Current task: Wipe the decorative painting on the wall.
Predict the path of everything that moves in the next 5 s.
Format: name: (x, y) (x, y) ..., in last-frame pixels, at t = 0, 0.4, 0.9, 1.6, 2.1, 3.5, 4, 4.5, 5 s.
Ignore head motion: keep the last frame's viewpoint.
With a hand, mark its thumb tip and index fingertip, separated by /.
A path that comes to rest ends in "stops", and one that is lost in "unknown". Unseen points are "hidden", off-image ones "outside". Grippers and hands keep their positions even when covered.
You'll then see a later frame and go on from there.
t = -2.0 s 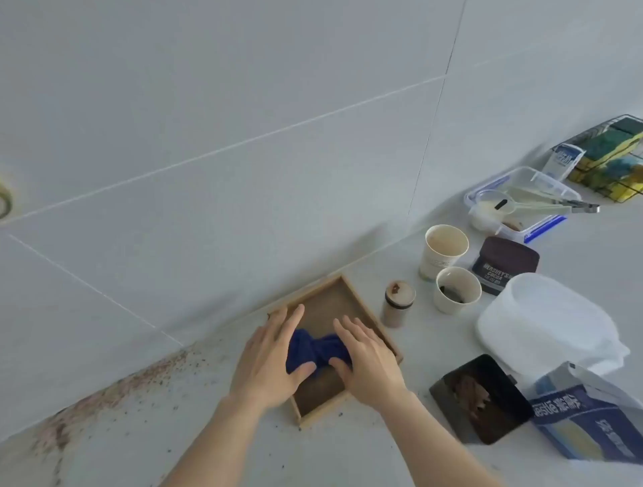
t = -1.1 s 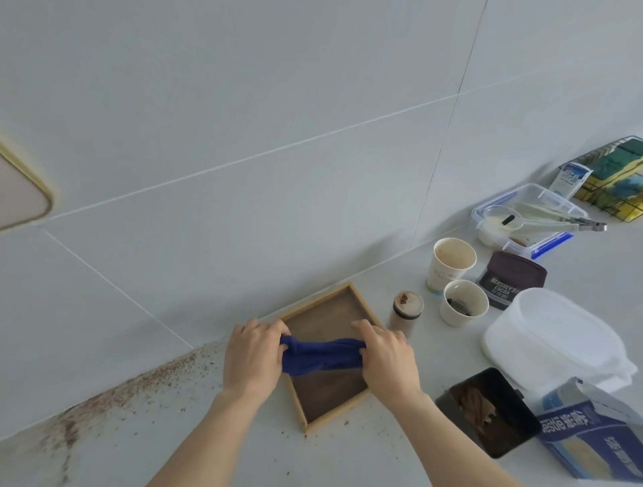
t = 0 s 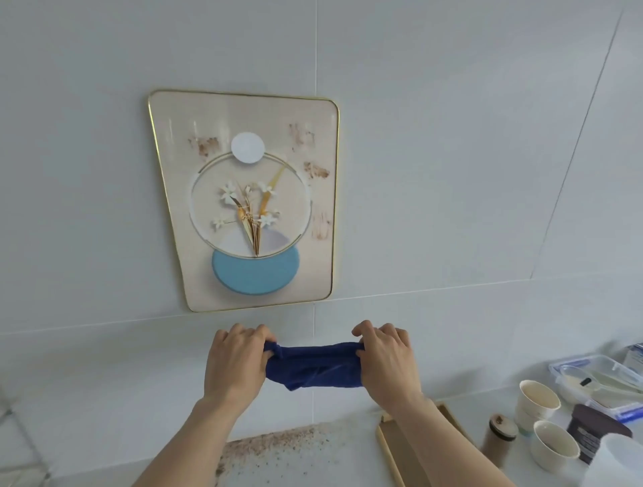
dark blue rag: (314, 365) (287, 338) (304, 275) (305, 191) (305, 236) (307, 177) (289, 160) (300, 185) (300, 191)
left hand: (264, 344)/(271, 346) (247, 326)/(256, 325) (299, 269)/(289, 256) (276, 215)/(270, 183) (276, 214)/(269, 182) (279, 204)/(262, 160) (281, 204)/(252, 157) stops
right hand: (370, 344)/(356, 326) (334, 312)/(335, 308) (298, 271)/(293, 263) (315, 217)/(305, 185) (317, 248)/(306, 243) (317, 165)/(315, 148) (299, 172)/(290, 162) (322, 190)/(304, 178) (318, 196)/(305, 181)

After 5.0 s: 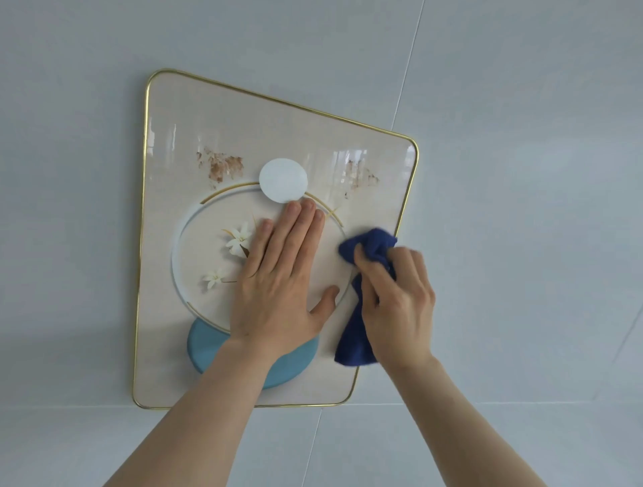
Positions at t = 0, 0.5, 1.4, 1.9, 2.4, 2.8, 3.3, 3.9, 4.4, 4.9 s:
dark blue rag: (364, 269) (369, 266) (354, 185) (366, 180) (352, 260) (384, 282) (234, 155) (223, 155) (249, 124) (212, 164)
left hand: (329, 279)/(308, 210) (331, 289)/(309, 211) (329, 290)/(309, 213) (330, 290)/(309, 211) (331, 290)/(309, 209) (281, 278)/(243, 195) (232, 257)/(139, 147) (228, 255)/(140, 154) (219, 243)/(141, 154) (227, 255)/(140, 155)
right hand: (380, 276)/(368, 254) (377, 272)/(361, 251) (364, 194)/(350, 186) (380, 202)/(362, 179) (372, 272)/(356, 259) (402, 228)/(403, 210) (244, 177)/(232, 157) (257, 189)/(212, 156) (240, 162)/(228, 112) (230, 198)/(205, 171)

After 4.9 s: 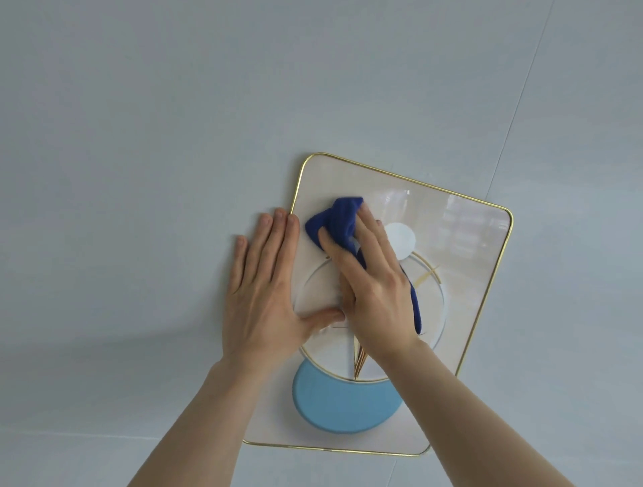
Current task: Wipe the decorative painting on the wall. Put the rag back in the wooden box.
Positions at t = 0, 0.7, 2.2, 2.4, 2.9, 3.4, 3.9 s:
dark blue rag: (340, 226) (381, 295) outside outside outside outside outside
left hand: (345, 305)/(282, 216) (335, 319)/(283, 214) (431, 468)/(438, 473) (423, 480)/(432, 486) outside outside outside
right hand: (354, 256)/(332, 231) (407, 331)/(369, 292) outside outside outside outside outside

